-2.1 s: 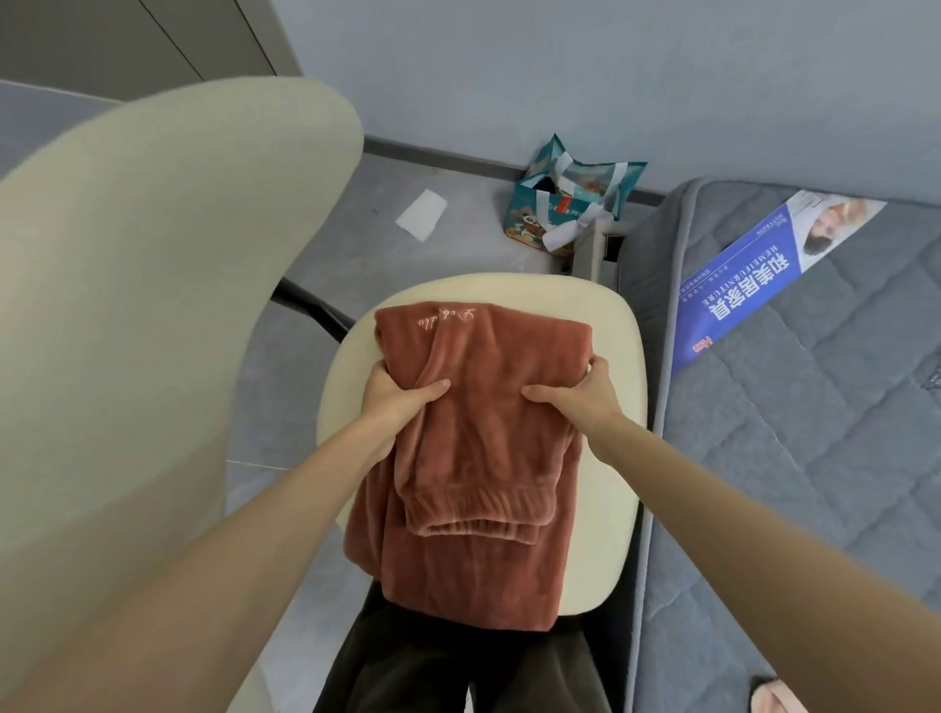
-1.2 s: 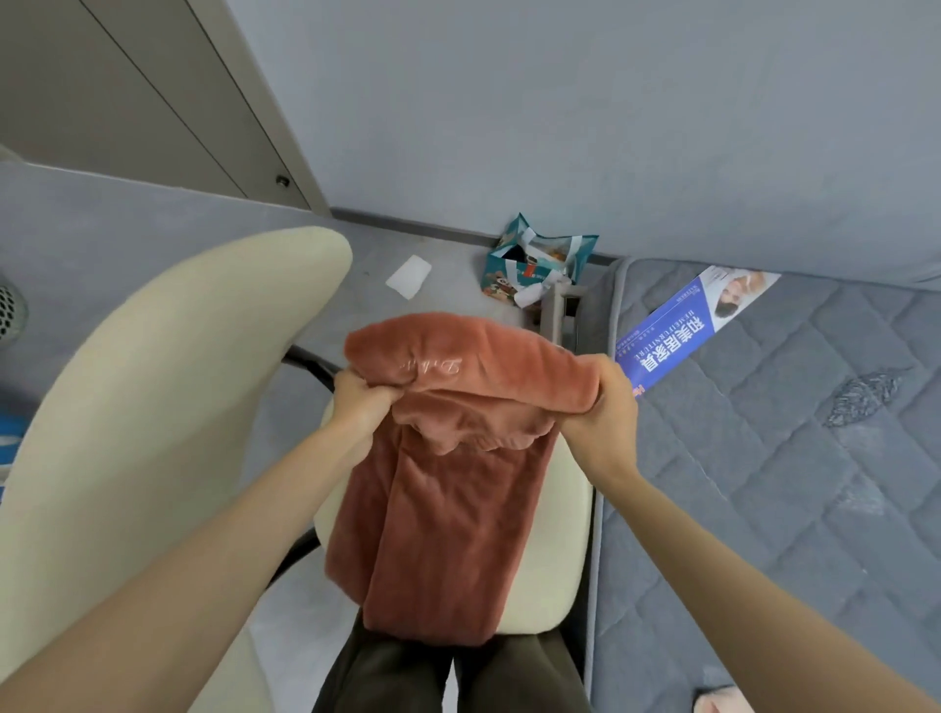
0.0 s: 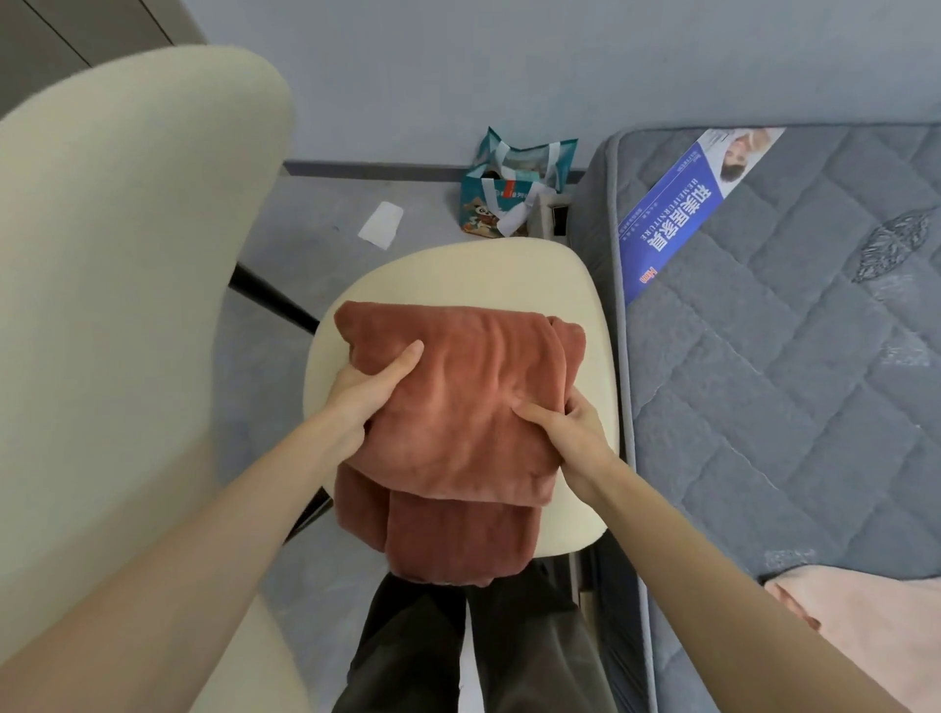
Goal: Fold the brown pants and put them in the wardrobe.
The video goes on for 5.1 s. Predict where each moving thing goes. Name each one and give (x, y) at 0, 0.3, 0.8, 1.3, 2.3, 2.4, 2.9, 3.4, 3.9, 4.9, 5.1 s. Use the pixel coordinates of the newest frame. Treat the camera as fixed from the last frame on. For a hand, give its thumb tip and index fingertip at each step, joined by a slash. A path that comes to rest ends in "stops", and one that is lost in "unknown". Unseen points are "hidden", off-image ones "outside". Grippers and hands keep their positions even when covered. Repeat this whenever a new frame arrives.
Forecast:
brown fleece pants: (459, 426) (458, 424) (465, 423) (451, 434) (489, 323) (485, 346) (483, 375) (478, 376) (477, 384) outside hidden
left hand: (424, 339)/(400, 350) (422, 355)/(375, 304) (460, 389)/(453, 337) (420, 384)/(431, 303) (473, 379)/(447, 324) (472, 359)/(438, 362) (470, 330)/(461, 285) (466, 329)/(380, 299) (450, 322)/(384, 297) unknown
right hand: (508, 399)/(524, 382) (521, 406)/(560, 331) (494, 399)/(491, 347) (496, 384)/(496, 315) (546, 370)/(529, 311) (513, 410)/(518, 371) (499, 331)/(519, 284) (488, 341)/(549, 295) (500, 339)/(551, 298) unknown

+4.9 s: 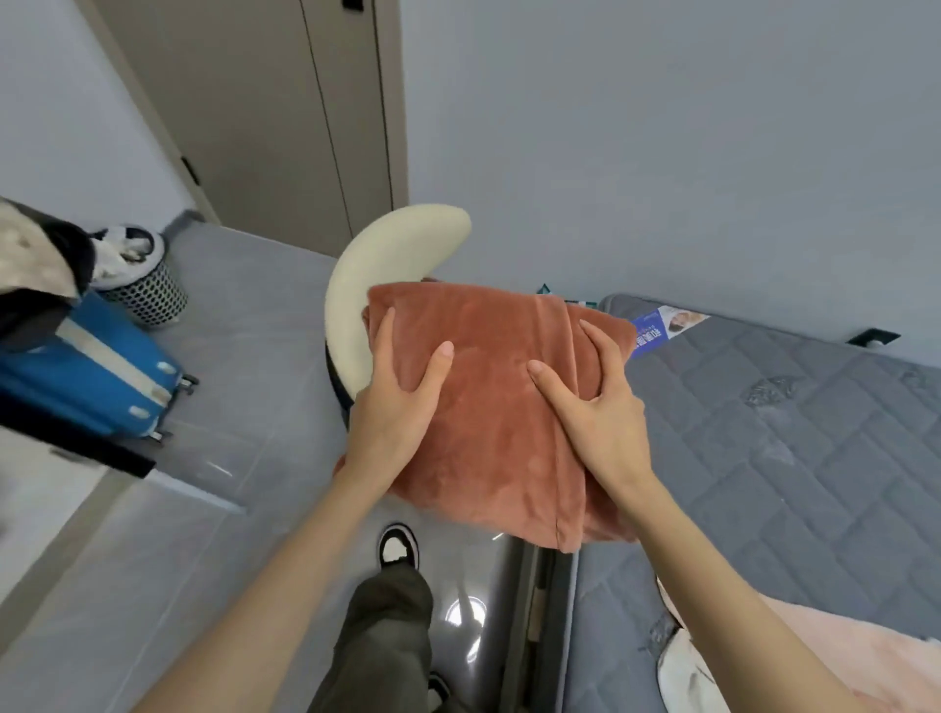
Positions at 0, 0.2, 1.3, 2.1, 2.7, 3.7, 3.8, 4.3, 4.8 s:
brown fleece pants: (488, 412) (403, 499) hidden hidden hidden hidden hidden hidden hidden
left hand: (446, 343)/(390, 302) (317, 439)/(252, 385) unknown
right hand: (534, 362)/(581, 320) (437, 435)/(487, 362) unknown

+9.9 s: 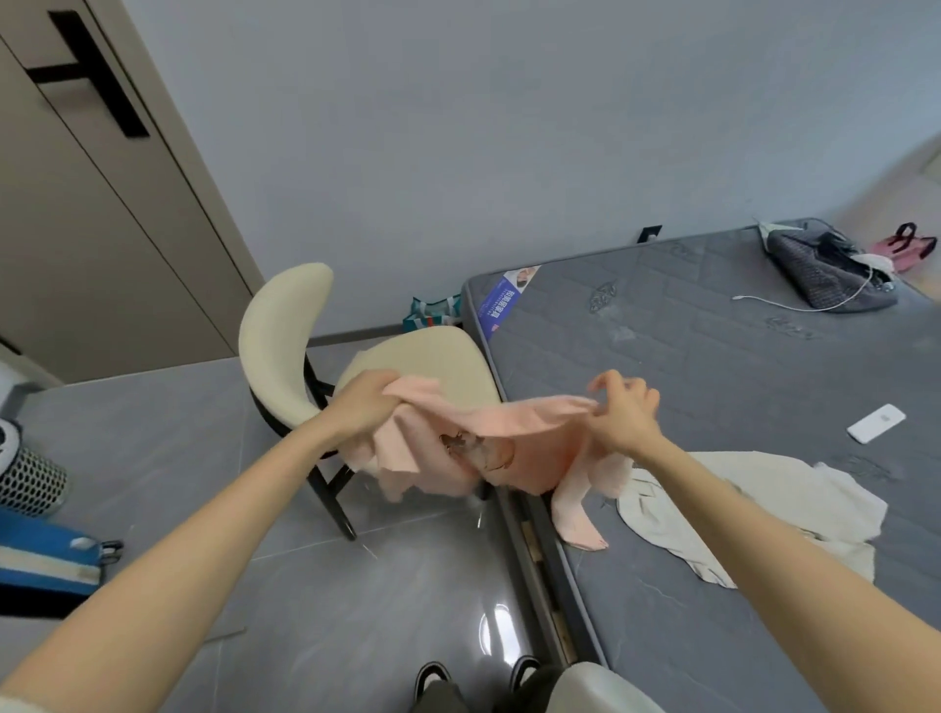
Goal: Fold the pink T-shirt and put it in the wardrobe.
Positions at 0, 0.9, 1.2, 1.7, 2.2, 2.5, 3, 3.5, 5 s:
pink printed T-shirt: (485, 445) (566, 365) (521, 415) (514, 439) (561, 422) (525, 426) (483, 469) (469, 427) (470, 355)
left hand: (402, 391)/(414, 403) (517, 407)/(521, 391) (527, 356)/(522, 364) (504, 434)/(500, 392) (448, 416)/(434, 419) (402, 357)/(396, 368) (397, 368)/(383, 374) (375, 334)/(368, 341) (463, 347)/(470, 340)
right hand: (589, 414)/(589, 387) (635, 278)/(627, 266) (582, 362)/(621, 291) (541, 280)/(544, 295) (623, 274)/(624, 290) (616, 332)/(629, 340) (596, 361)/(609, 375) (583, 325)/(567, 337) (524, 354)/(526, 349)

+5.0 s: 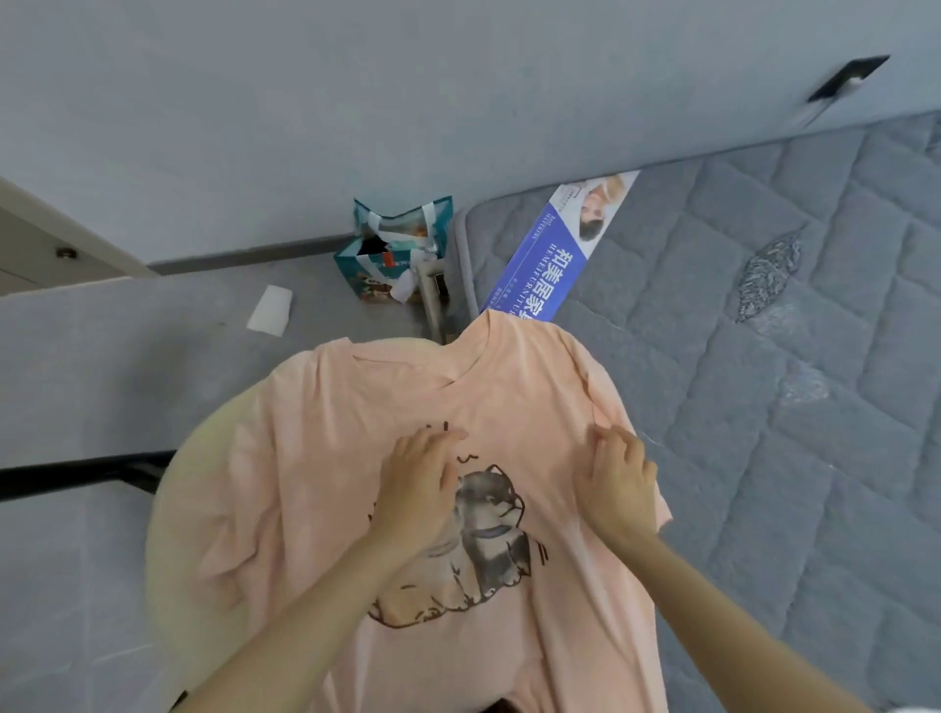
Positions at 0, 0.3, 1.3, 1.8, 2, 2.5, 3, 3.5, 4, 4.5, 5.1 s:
pink printed T-shirt: (463, 529) (449, 523) (523, 519) (561, 527) (548, 540) (485, 543) (432, 547) (407, 535) (354, 542) (421, 536) (445, 538)
left hand: (449, 454)/(466, 424) (537, 480)/(554, 449) (652, 415)/(660, 387) (720, 416)/(736, 415) (709, 384)/(716, 406) (519, 400)/(517, 375) (213, 542)/(186, 520) (201, 512)/(205, 523) (102, 511)/(92, 520) (359, 498)/(368, 491) (309, 442)/(336, 389)
right hand: (590, 460)/(594, 432) (654, 470)/(649, 433) (721, 478)/(722, 481) (715, 511)/(727, 515) (695, 513)/(715, 516) (601, 527)/(577, 513) (400, 473)/(379, 459) (249, 429)/(244, 406) (247, 406)/(234, 401) (394, 387)/(384, 388) (417, 475)/(427, 474)

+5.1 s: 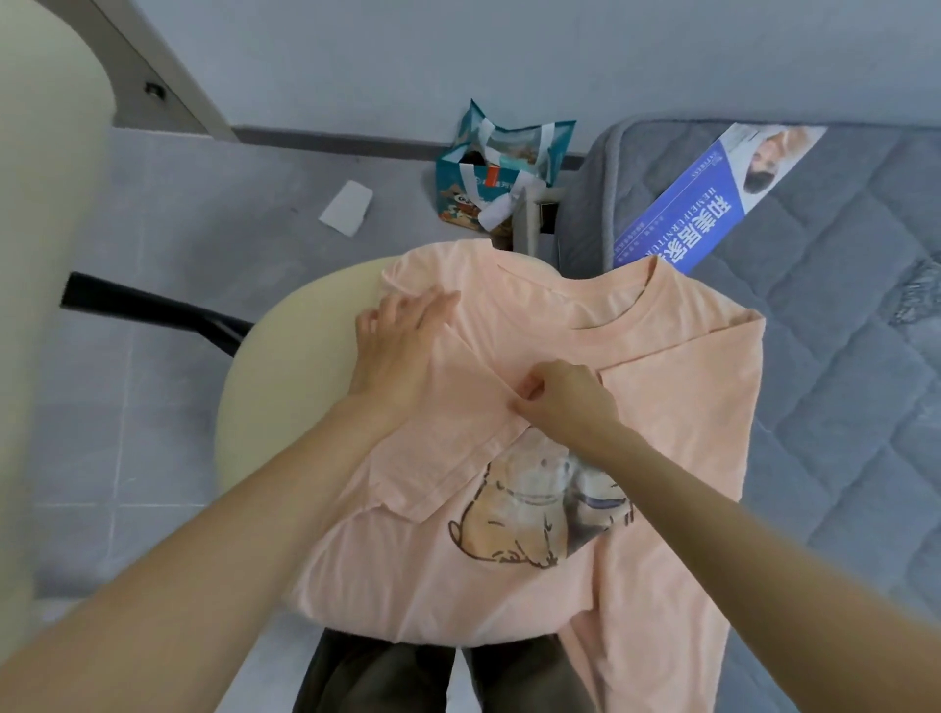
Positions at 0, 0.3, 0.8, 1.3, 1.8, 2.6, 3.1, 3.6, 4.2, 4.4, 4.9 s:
pink printed T-shirt: (537, 470) (539, 465) (538, 457) (544, 461) (544, 440) (530, 487) (518, 488) (523, 474) (526, 477) (533, 484) (510, 412)
left hand: (412, 337)/(452, 287) (374, 296)/(385, 288) (411, 293)/(428, 247) (454, 329)/(451, 224) (416, 234)/(432, 220) (368, 447)/(426, 419) (419, 395)/(449, 354) (417, 343)/(455, 278) (414, 317)/(432, 311) (377, 318)/(398, 309) (241, 205)/(298, 173)
right hand: (516, 400)/(525, 402) (520, 401)/(527, 405) (585, 340)/(578, 314) (678, 348)/(687, 289) (727, 283)/(720, 292) (690, 478)/(690, 466) (648, 461)/(639, 421) (638, 403)/(661, 332) (682, 363)/(666, 343) (718, 383)/(685, 365) (847, 258)/(800, 211)

